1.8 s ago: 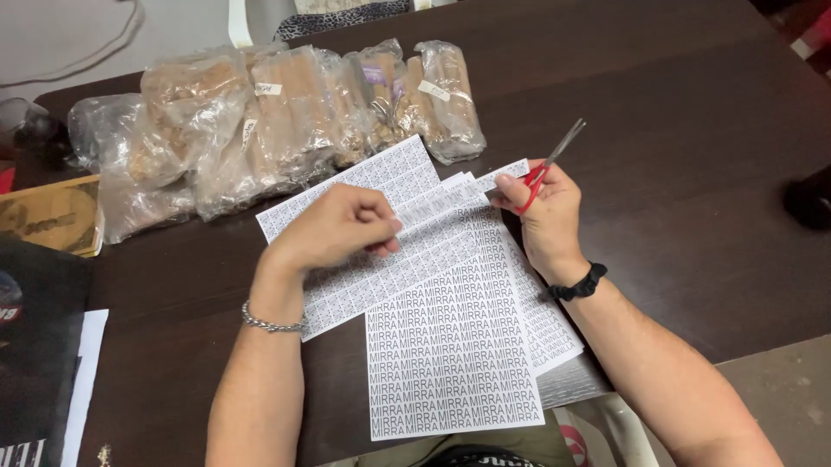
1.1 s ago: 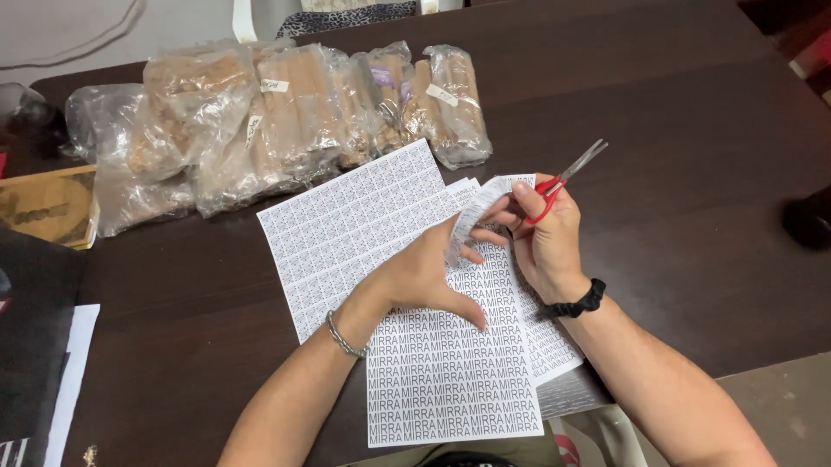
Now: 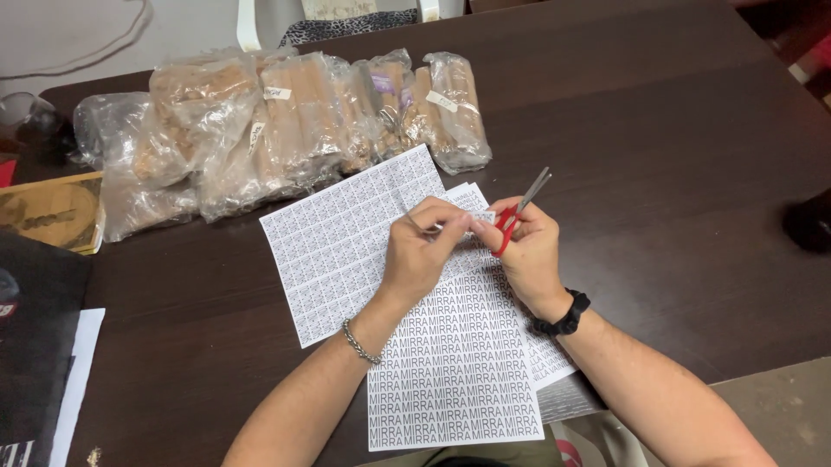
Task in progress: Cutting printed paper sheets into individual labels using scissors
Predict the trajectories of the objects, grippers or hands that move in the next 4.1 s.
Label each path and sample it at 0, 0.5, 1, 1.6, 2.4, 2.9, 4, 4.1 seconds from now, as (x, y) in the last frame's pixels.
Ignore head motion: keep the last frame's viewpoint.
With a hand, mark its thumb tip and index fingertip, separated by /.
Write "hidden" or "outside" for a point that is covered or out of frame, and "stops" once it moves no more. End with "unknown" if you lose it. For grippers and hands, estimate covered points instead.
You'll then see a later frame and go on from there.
red-handled scissors: (518, 210) (474, 234) (476, 235) (483, 226) (498, 214) (502, 209) (454, 279) (455, 279)
strip of printed paper labels: (439, 227) (402, 210) (403, 211) (397, 205) (465, 202) (446, 199) (445, 215) (446, 216)
left hand: (469, 216)/(473, 223) (455, 198)/(455, 206) (449, 201)/(452, 207) (442, 199)/(441, 205) (468, 274)/(449, 181) (431, 240)/(453, 214) (405, 268)/(450, 231) (405, 268)/(451, 233)
right hand: (474, 222)/(487, 212) (446, 259)/(444, 239) (446, 257)/(446, 246) (451, 250)/(454, 244) (458, 235)/(474, 212) (459, 230)/(472, 209) (445, 316)/(437, 296) (446, 316)/(437, 296)

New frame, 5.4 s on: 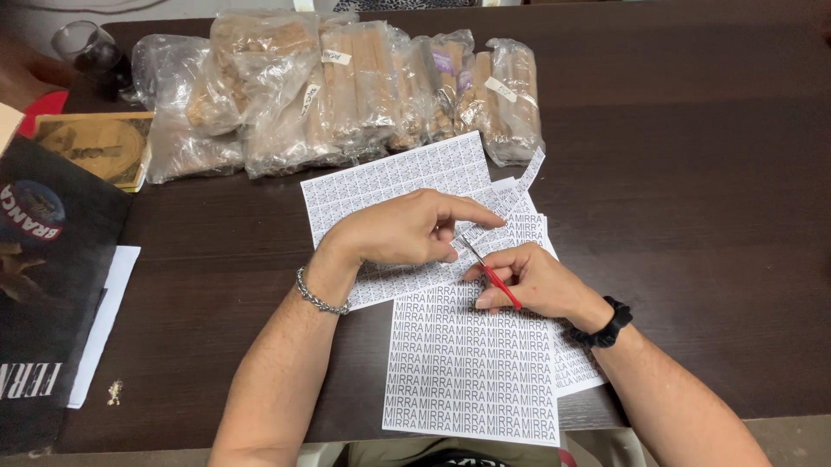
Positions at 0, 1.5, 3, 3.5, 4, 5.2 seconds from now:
red-handled scissors: (487, 270) (559, 205) (486, 268) (502, 272) (565, 209) (515, 269)
strip of printed paper labels: (501, 209) (520, 216) (510, 210) (496, 185) (521, 221) (441, 127)
left hand: (446, 256)/(498, 230) (484, 251)/(500, 244) (445, 245)/(493, 227) (434, 235)/(482, 207) (445, 273)/(480, 260) (413, 137)/(442, 120)
right hand: (474, 306)/(467, 286) (510, 221)/(526, 206) (470, 299)/(466, 282) (481, 306)/(472, 282) (515, 224)/(530, 205) (536, 300)/(502, 307)

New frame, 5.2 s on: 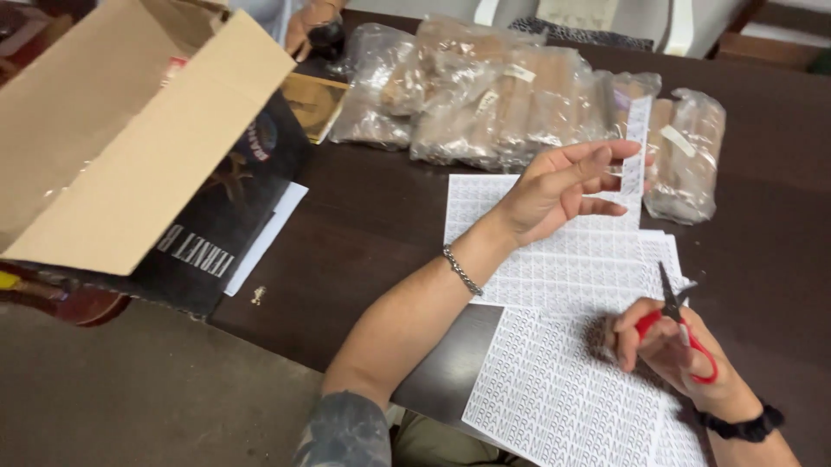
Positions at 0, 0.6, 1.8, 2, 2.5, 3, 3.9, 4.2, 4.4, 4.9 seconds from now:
red-handled scissors: (675, 318) (665, 321) (639, 316) (633, 317) (632, 318) (629, 318) (628, 316) (623, 313) (625, 313) (729, 281)
strip of printed paper labels: (635, 158) (679, 254) (659, 208) (662, 225) (655, 244) (653, 267) (662, 268) (661, 266) (663, 253) (642, 267)
left hand: (604, 160)/(636, 152) (657, 292)/(669, 281) (611, 248)/(643, 231) (605, 265)/(652, 245) (594, 268)/(650, 258) (588, 279)/(649, 278) (590, 281)/(652, 279) (592, 280)/(652, 277) (589, 275)/(652, 268) (606, 281)/(637, 265)
right hand: (696, 355)/(642, 351) (670, 344)/(615, 343) (614, 348)/(604, 320) (604, 341)/(602, 328) (601, 341)/(598, 326) (599, 342)/(603, 333) (599, 341)/(607, 335) (598, 342)/(603, 335) (597, 345)/(602, 336) (661, 280)/(674, 262)

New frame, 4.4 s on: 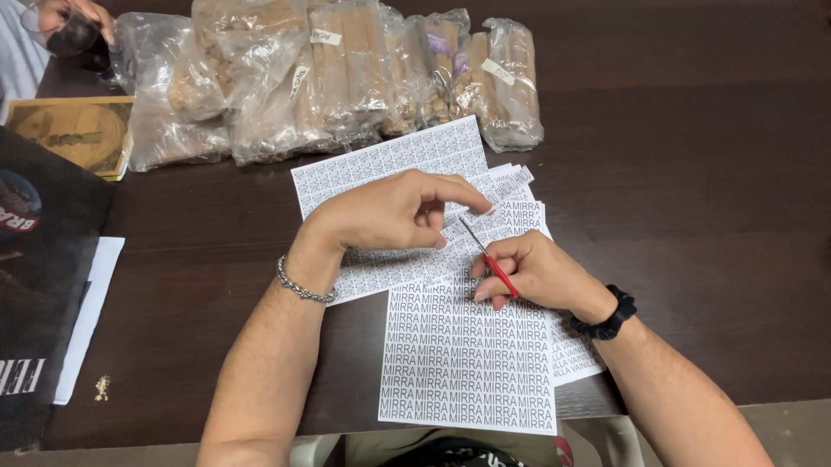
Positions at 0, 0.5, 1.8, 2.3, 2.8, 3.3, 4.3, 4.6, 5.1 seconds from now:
red-handled scissors: (488, 258) (557, 201) (581, 187) (555, 193) (494, 250) (489, 251) (489, 249) (506, 253) (568, 200)
strip of printed paper labels: (491, 197) (480, 216) (507, 207) (499, 228) (470, 199) (474, 210) (475, 214) (457, 179) (479, 219)
left hand: (435, 241)/(487, 214) (454, 241)/(476, 214) (488, 217)/(486, 218) (488, 232)/(507, 226) (450, 211)/(483, 190) (457, 226)/(495, 207) (457, 230)/(495, 212) (441, 201)/(472, 163) (471, 234)/(485, 207)
right hand: (473, 299)/(477, 287) (503, 220)/(513, 197) (530, 191)/(552, 176) (507, 207)/(525, 188) (476, 278)/(470, 258) (474, 282)/(469, 261) (473, 285)/(469, 268) (485, 280)/(474, 247) (541, 215)/(527, 195)

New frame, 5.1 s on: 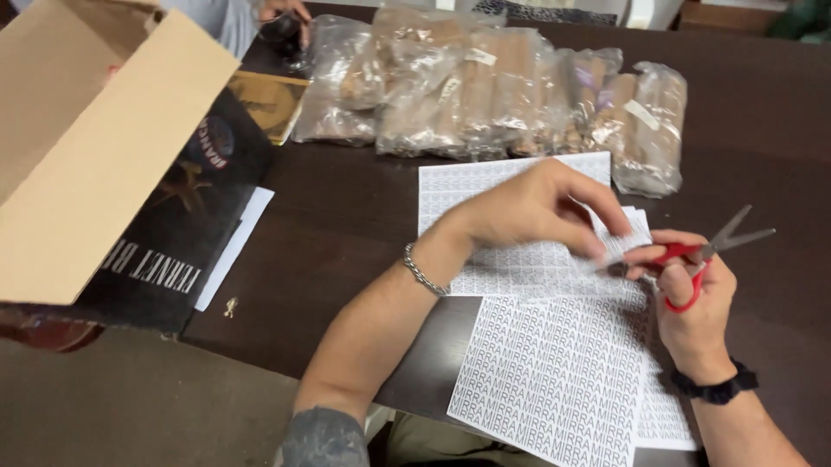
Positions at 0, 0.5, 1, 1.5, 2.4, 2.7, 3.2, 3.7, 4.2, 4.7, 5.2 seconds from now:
red-handled scissors: (704, 254) (733, 259) (733, 258) (752, 254) (724, 236) (725, 232) (712, 237) (662, 247) (664, 245) (671, 237) (687, 232)
strip of printed paper labels: (617, 246) (649, 185) (635, 170) (630, 156) (563, 283) (542, 288) (549, 294) (556, 301) (422, 237) (375, 266) (375, 266)
left hand: (605, 259)/(627, 237) (638, 212)/(656, 152) (632, 193)/(643, 140) (623, 178)/(631, 126) (551, 284)/(571, 280) (538, 298)/(544, 288) (544, 310)/(539, 263) (536, 292)/(547, 303) (417, 244)/(419, 220) (349, 241)/(269, 201) (380, 286)/(341, 224)
right hand: (671, 262)/(653, 240) (685, 267)/(711, 216) (687, 259)/(714, 217) (711, 251)/(728, 217) (689, 234)/(680, 222) (692, 225)/(680, 213) (656, 234)/(662, 219) (628, 259)/(620, 239) (631, 257)/(621, 237) (646, 247)/(622, 236) (668, 234)/(638, 230)

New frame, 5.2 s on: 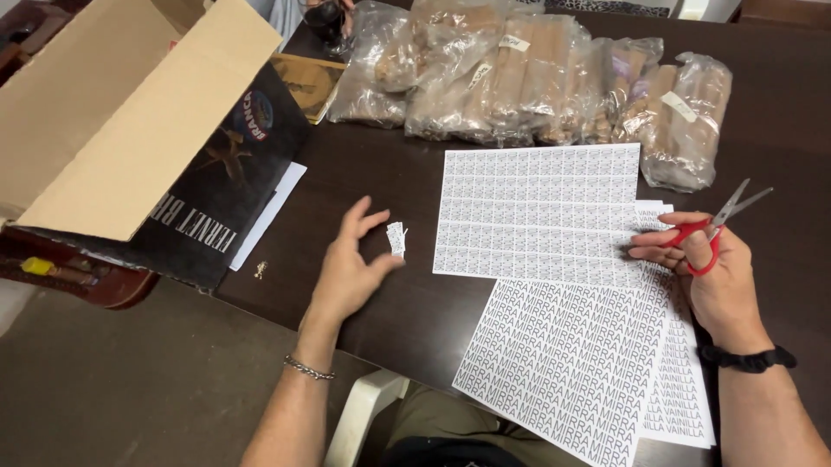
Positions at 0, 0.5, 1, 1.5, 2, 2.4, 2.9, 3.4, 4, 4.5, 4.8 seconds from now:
red-handled scissors: (713, 226) (714, 225) (714, 224) (714, 223) (715, 226) (716, 224) (735, 219) (764, 221) (720, 240) (745, 265) (747, 311)
printed PATCHOULI label sheet: (535, 215) (535, 215) (535, 215) (535, 215) (535, 215) (535, 215) (537, 217) (485, 155) (584, 258) (591, 247) (616, 219)
tiny white paper scrap: hidden hidden (411, 206) (350, 187) stops
left hand: (400, 260)/(367, 199) (413, 263)/(387, 199) (423, 244)/(380, 179) (400, 234)/(364, 167) (405, 263)/(398, 209) (452, 204)/(443, 144) (482, 197)/(473, 156) (391, 186)/(392, 180) (498, 350)/(510, 323) (488, 332)/(474, 340) (449, 313)/(450, 322)
right hand: (692, 226)/(663, 222) (693, 229)/(661, 224) (695, 231)/(661, 222) (693, 229)/(662, 222) (699, 230)/(665, 223) (697, 224)/(664, 221) (734, 216)/(682, 207) (727, 212)/(728, 195) (651, 254)/(688, 225) (668, 262)/(716, 245) (671, 282)/(712, 296)

